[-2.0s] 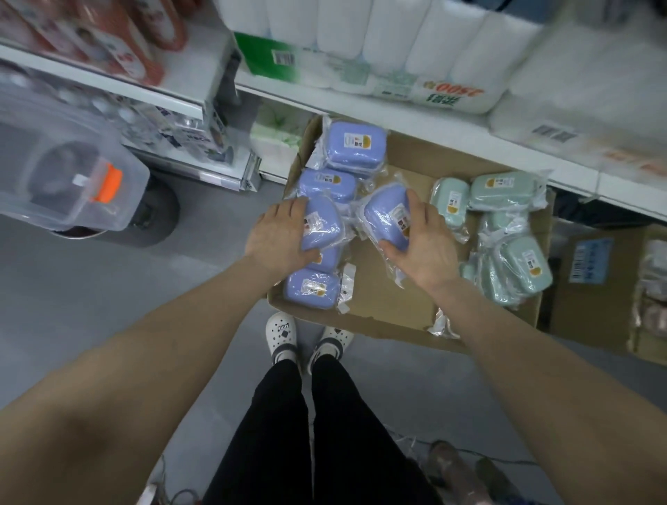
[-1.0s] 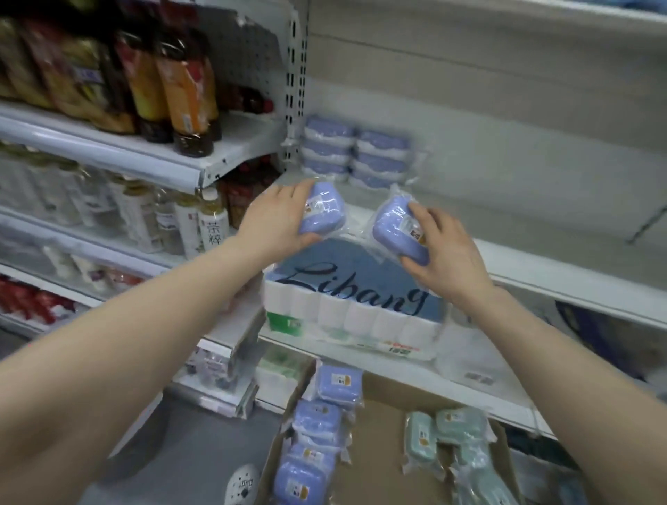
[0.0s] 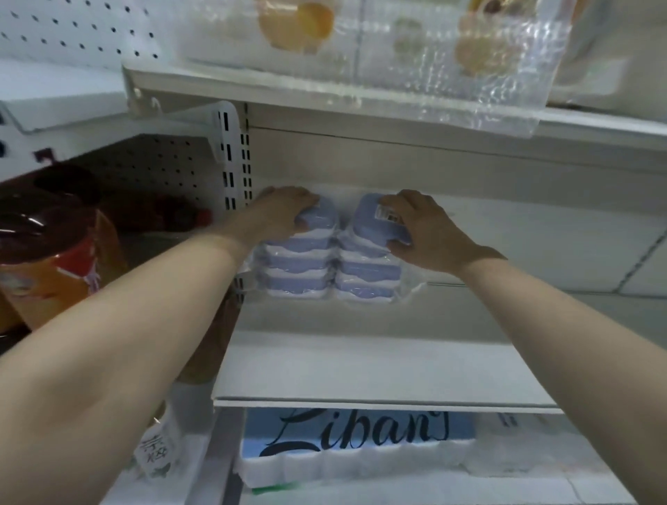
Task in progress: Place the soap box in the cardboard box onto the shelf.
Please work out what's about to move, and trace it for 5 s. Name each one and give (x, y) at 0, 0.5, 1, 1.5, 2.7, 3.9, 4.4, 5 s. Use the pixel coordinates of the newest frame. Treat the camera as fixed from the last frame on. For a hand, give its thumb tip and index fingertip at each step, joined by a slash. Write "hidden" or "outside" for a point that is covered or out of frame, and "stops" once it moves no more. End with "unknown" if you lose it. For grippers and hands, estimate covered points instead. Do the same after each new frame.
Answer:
wrapped purple soap box: (381, 221) (368, 218) (368, 219) (377, 223) stops
left hand: (307, 221)/(316, 192) (304, 251)/(316, 200) (304, 250)/(318, 199) (347, 307)/(354, 265) outside outside outside outside
right hand: (392, 243)/(386, 207) (366, 248)/(369, 213) (373, 250)/(374, 210) (443, 297)/(436, 254) outside outside outside outside

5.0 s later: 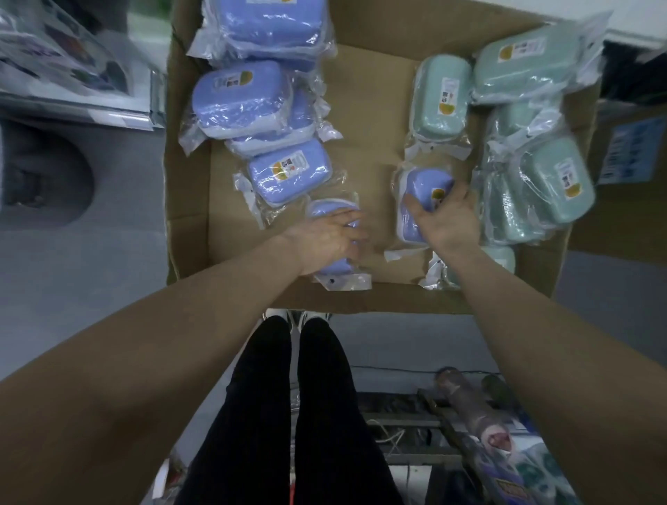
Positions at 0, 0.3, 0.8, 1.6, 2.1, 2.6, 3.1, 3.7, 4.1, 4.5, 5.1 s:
wrapped purple soap box: (425, 205) (410, 212) (406, 208) hidden hidden hidden hidden hidden hidden hidden hidden
left hand: (335, 243)/(346, 249) (319, 240)/(325, 216) (330, 261)/(328, 196) unknown
right hand: (407, 198)/(450, 188) (389, 214)/(439, 184) (385, 224)/(430, 173) unknown

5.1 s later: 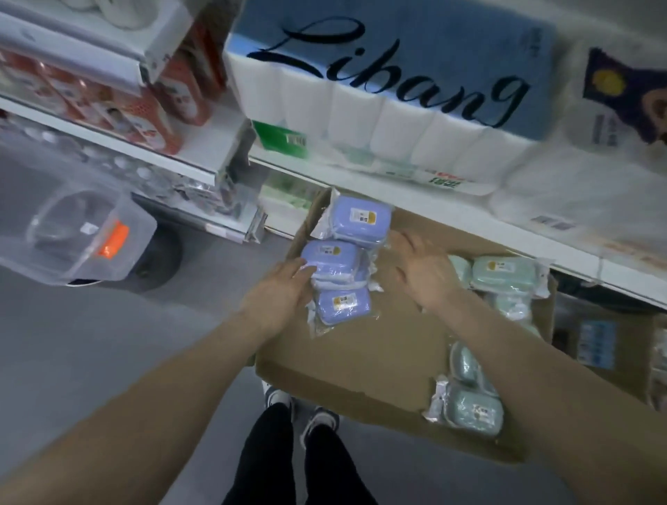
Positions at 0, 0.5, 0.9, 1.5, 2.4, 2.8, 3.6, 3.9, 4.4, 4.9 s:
wrapped purple soap box: (330, 258) (334, 265) (340, 282) (341, 282) (348, 258) (338, 191) outside outside outside outside
wrapped purple soap box: (361, 220) (360, 221) (419, 303) (394, 301) (464, 283) (563, 191) hidden outside outside outside
left hand: (298, 300)/(308, 271) (322, 290)/(326, 262) (341, 304)/(335, 262) (342, 302)/(335, 261) (344, 298)/(336, 230) (344, 249)/(321, 130) outside outside outside outside
right hand: (400, 276)/(396, 238) (363, 241)/(368, 196) (405, 303)/(434, 280) (417, 327)/(394, 285) (448, 312)/(484, 262) (517, 244)/(601, 132) outside outside outside outside

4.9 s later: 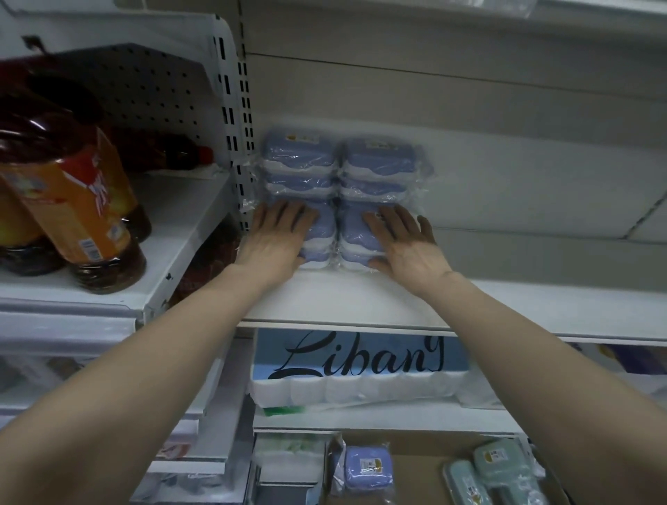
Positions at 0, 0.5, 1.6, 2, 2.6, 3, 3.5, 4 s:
wrapped purple soap box: (304, 222) (309, 237) stops
left hand: (296, 263)/(307, 217) (341, 303)/(345, 255) outside outside outside outside outside outside
right hand: (373, 267)/(373, 219) (420, 292)/(420, 247) outside outside outside outside outside outside/(470, 485)

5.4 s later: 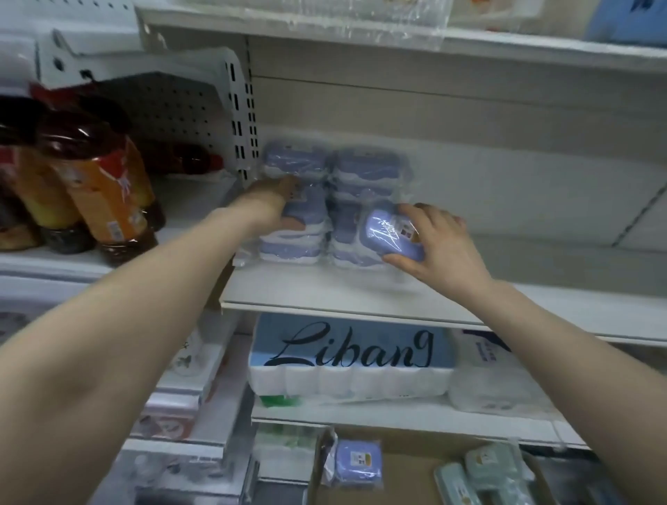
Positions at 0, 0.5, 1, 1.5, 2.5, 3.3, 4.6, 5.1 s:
wrapped purple soap box: (393, 234) (356, 206) (356, 203) (359, 206) hidden hidden hidden hidden
wrapped purple soap box: (359, 460) (359, 460) (359, 460) (359, 460) (359, 460) outside outside (372, 502)
wrapped purple soap box: (351, 477) (351, 477) (351, 477) (351, 477) (351, 477) (351, 477) outside (435, 455)
left hand: (304, 226)/(301, 182) (300, 237)/(295, 197) (294, 245)/(298, 191) (300, 248)/(297, 197) outside/(354, 489) outside/(352, 501) outside outside/(345, 477)
right hand: (388, 254)/(399, 211) (351, 214)/(354, 191) (347, 232)/(359, 196) (363, 238)/(363, 198) (445, 497)/(434, 461) (387, 474)/(381, 446) outside/(410, 476) (458, 495)/(440, 435)

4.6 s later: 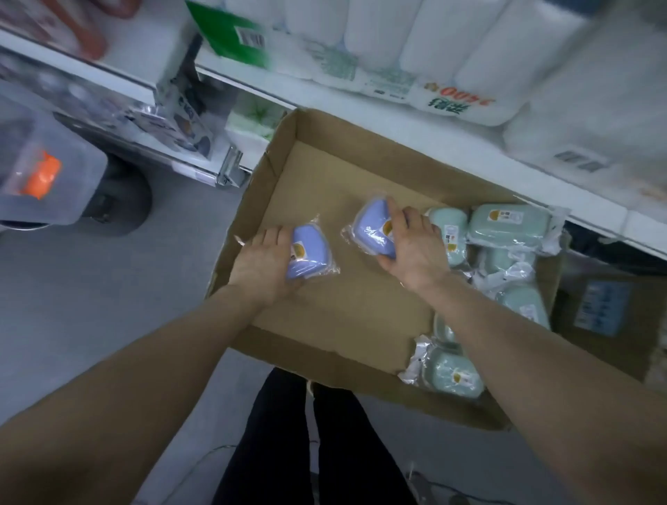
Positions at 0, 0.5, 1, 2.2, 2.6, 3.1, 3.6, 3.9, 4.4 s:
wrapped purple soap box: (302, 252) (264, 155) hidden hidden hidden hidden hidden hidden hidden
wrapped purple soap box: (379, 228) (459, 145) hidden hidden hidden hidden hidden hidden hidden
left hand: (301, 278)/(285, 232) (282, 226)/(214, 92) unknown
right hand: (378, 256)/(393, 199) (455, 209)/(487, 85) unknown

